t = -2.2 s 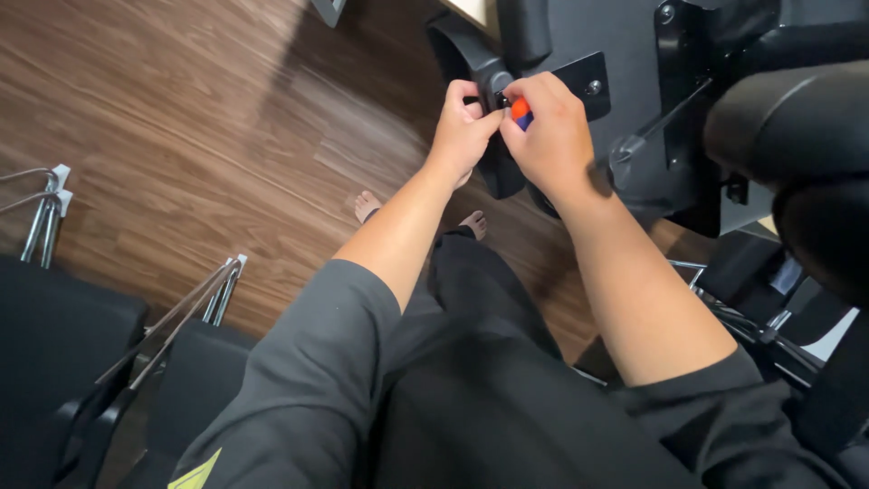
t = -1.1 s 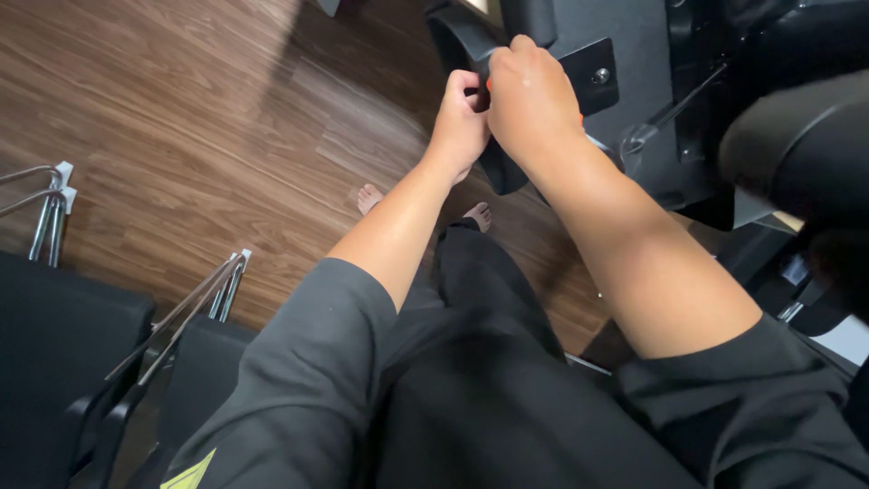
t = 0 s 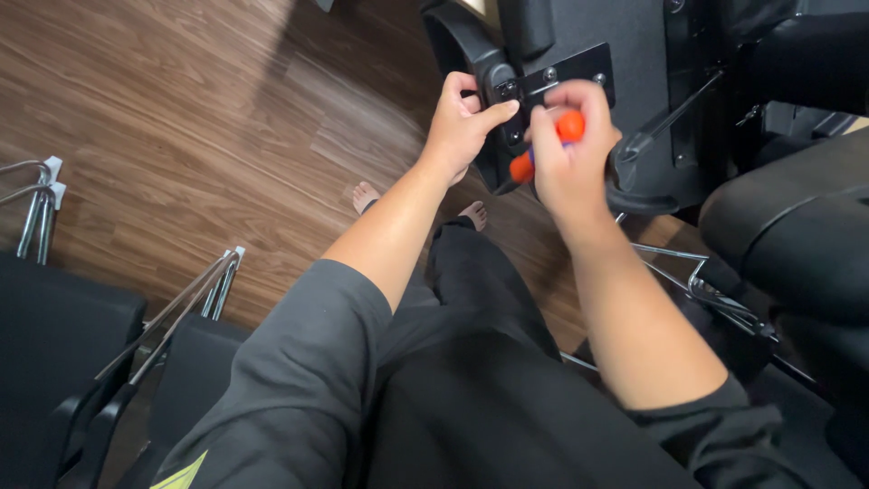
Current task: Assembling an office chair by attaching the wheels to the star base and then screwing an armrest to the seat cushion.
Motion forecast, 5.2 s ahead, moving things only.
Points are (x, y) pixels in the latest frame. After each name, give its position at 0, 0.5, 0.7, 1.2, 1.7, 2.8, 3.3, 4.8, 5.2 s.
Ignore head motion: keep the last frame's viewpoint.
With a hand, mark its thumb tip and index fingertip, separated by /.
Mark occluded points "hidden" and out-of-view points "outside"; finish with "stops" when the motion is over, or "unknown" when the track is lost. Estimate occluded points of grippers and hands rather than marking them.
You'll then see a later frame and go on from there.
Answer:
orange and blue screwdriver: (540, 152) (558, 219) (620, 150) (617, 94) (615, 112) (613, 122) (625, 109) (578, 84) (566, 86)
right hand: (537, 113)/(548, 104) (569, 201)/(597, 187) (609, 156)/(655, 131) (612, 83)/(639, 77) (620, 101)/(648, 95) (622, 116)/(648, 110) (646, 88)/(668, 86) (578, 96)/(608, 61) (569, 93)/(593, 50)

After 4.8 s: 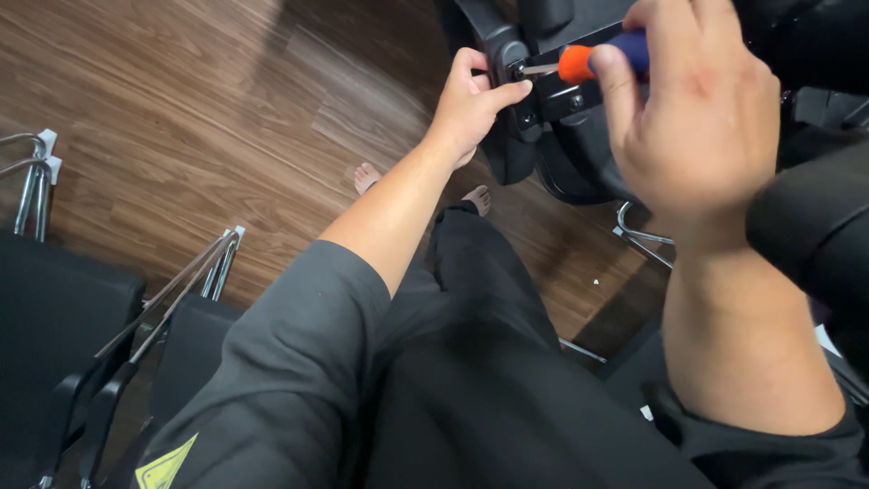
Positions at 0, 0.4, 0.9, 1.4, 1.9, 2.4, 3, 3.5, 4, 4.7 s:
orange and blue screwdriver: (597, 60) (585, 62) (596, 62) (586, 62) (576, 66) (567, 66) (577, 61) (560, 67) (554, 73) (584, 77)
right hand: (596, 74)/(632, 34) (588, 69)/(618, 21) (594, 74)/(625, 25) (583, 63)/(615, 28) (583, 75)/(609, 34) (571, 74)/(601, 33) (576, 69)/(608, 33) (565, 81)/(601, 48) (557, 88)/(587, 40) (572, 82)/(608, 38)

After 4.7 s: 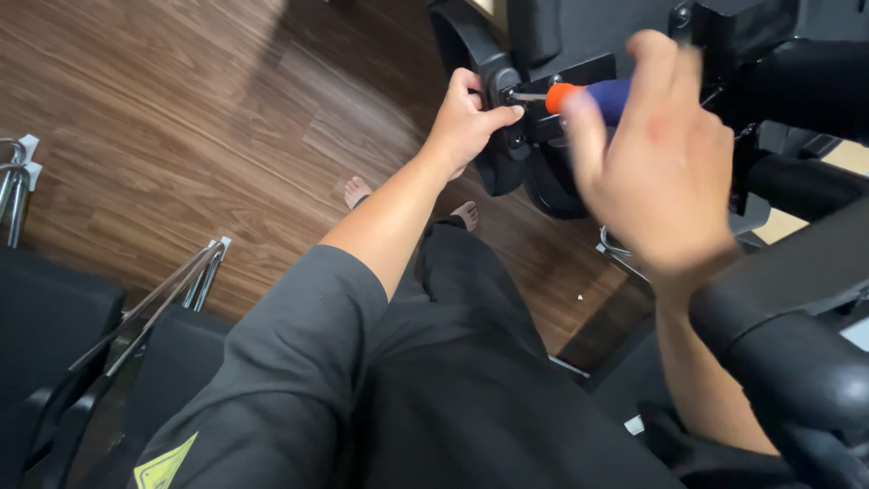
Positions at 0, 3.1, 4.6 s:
orange and blue screwdriver: (587, 99) outside (553, 76)
black chair armrest: (494, 76) (513, 24) (497, 57)
small dark screw: (509, 95) (509, 67) (509, 67)
left hand: (517, 108)/(492, 83) outside (513, 133)/(504, 82)
right hand: (575, 104)/(610, 65) outside (549, 109)/(545, 87)

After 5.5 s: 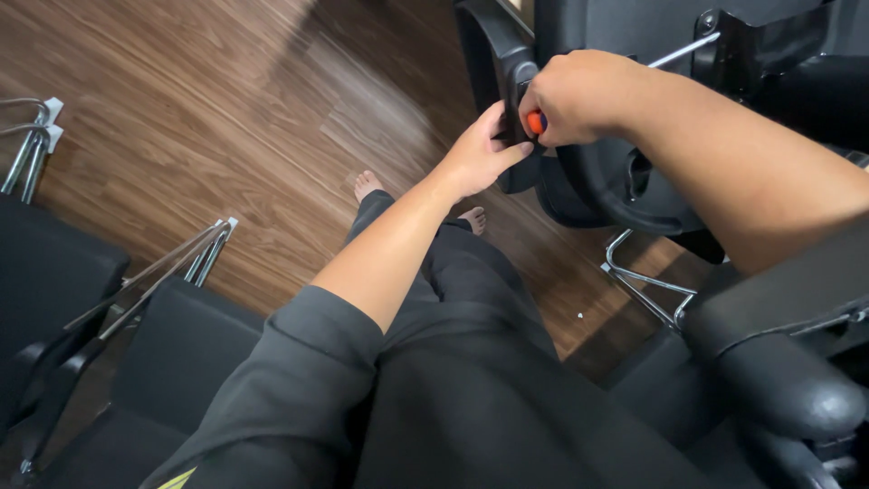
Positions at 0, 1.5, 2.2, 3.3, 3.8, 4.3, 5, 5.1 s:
orange and blue screwdriver: (536, 124) (659, 108) (611, 163) (604, 164) (602, 157) stops
small dark screw: hidden (542, 134) (546, 146) (553, 146) (550, 151) (549, 154) (540, 146) (541, 147)
left hand: (530, 148)/(527, 101) (540, 143)/(542, 127) (539, 143)/(544, 129) (543, 145)/(543, 130) (543, 145)/(539, 131) (540, 157)/(540, 131) (536, 146)/(530, 133) (536, 146)/(532, 132)
right hand: (552, 140)/(541, 133) (639, 112)/(676, 88) (606, 171)/(626, 145) (605, 175)/(619, 149) (603, 168)/(613, 145) (603, 162)/(619, 138) (608, 155)/(627, 135) (608, 155)/(625, 136)

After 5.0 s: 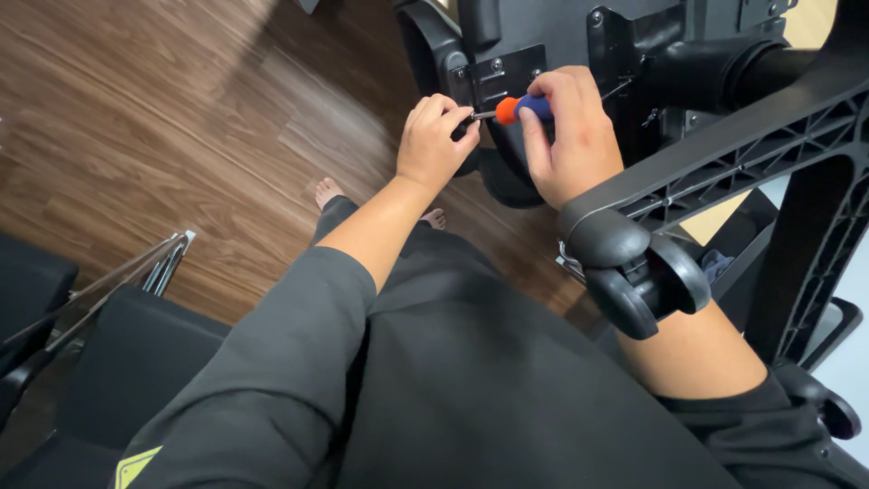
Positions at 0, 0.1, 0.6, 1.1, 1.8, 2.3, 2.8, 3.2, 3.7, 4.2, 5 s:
orange and blue screwdriver: (517, 110) (517, 111) (514, 112) (510, 109) (506, 117) (504, 121) (501, 125) (494, 134) (487, 136) (481, 140) (489, 134)
small dark screw: (472, 117) (473, 118) (475, 118) (473, 118) (474, 119) (477, 118) (475, 119) (460, 126) stops
left hand: (475, 124)/(468, 112) (475, 124)/(470, 111) (475, 127)/(473, 108) (477, 127)/(471, 113) (476, 126)/(472, 112) (480, 126)/(476, 110) (478, 128)/(469, 104) (469, 128)/(458, 103) (468, 128)/(461, 110) (465, 127)/(464, 112) (462, 106)/(464, 108)
right hand: (524, 112)/(534, 89) (524, 112)/(533, 90) (515, 115)/(530, 91) (513, 116)/(528, 83) (512, 129)/(525, 96) (499, 134)/(515, 111) (497, 145)/(507, 121) (494, 143)/(508, 119) (485, 150)/(495, 128) (483, 148)/(502, 127) (481, 137)/(509, 118)

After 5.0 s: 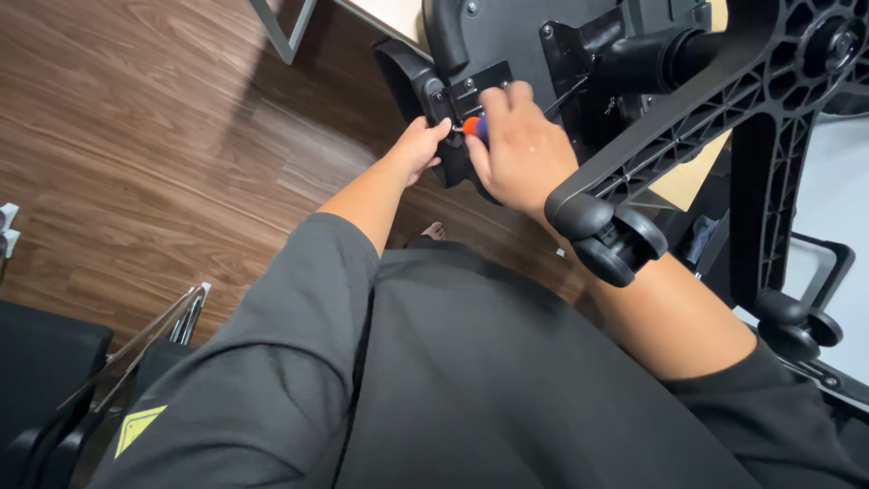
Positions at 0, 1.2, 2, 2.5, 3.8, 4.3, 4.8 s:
orange and blue screwdriver: (478, 128) (480, 130) (472, 134) (464, 126) (463, 131) (463, 124) (443, 133)
small dark screw: (454, 129) (451, 129) (442, 131) (440, 131) (435, 131) stops
left hand: (447, 119)/(448, 122) (445, 115)/(442, 120) (441, 115)/(443, 122) (438, 114)/(441, 119) (434, 106)/(432, 122) (437, 105)/(430, 122) (437, 107)/(424, 117)
right hand: (471, 131)/(493, 111) (492, 155)/(487, 133) (467, 141)/(490, 128) (461, 124)/(489, 113) (465, 139)/(478, 121) (450, 115)/(484, 107) (446, 149)/(453, 127)

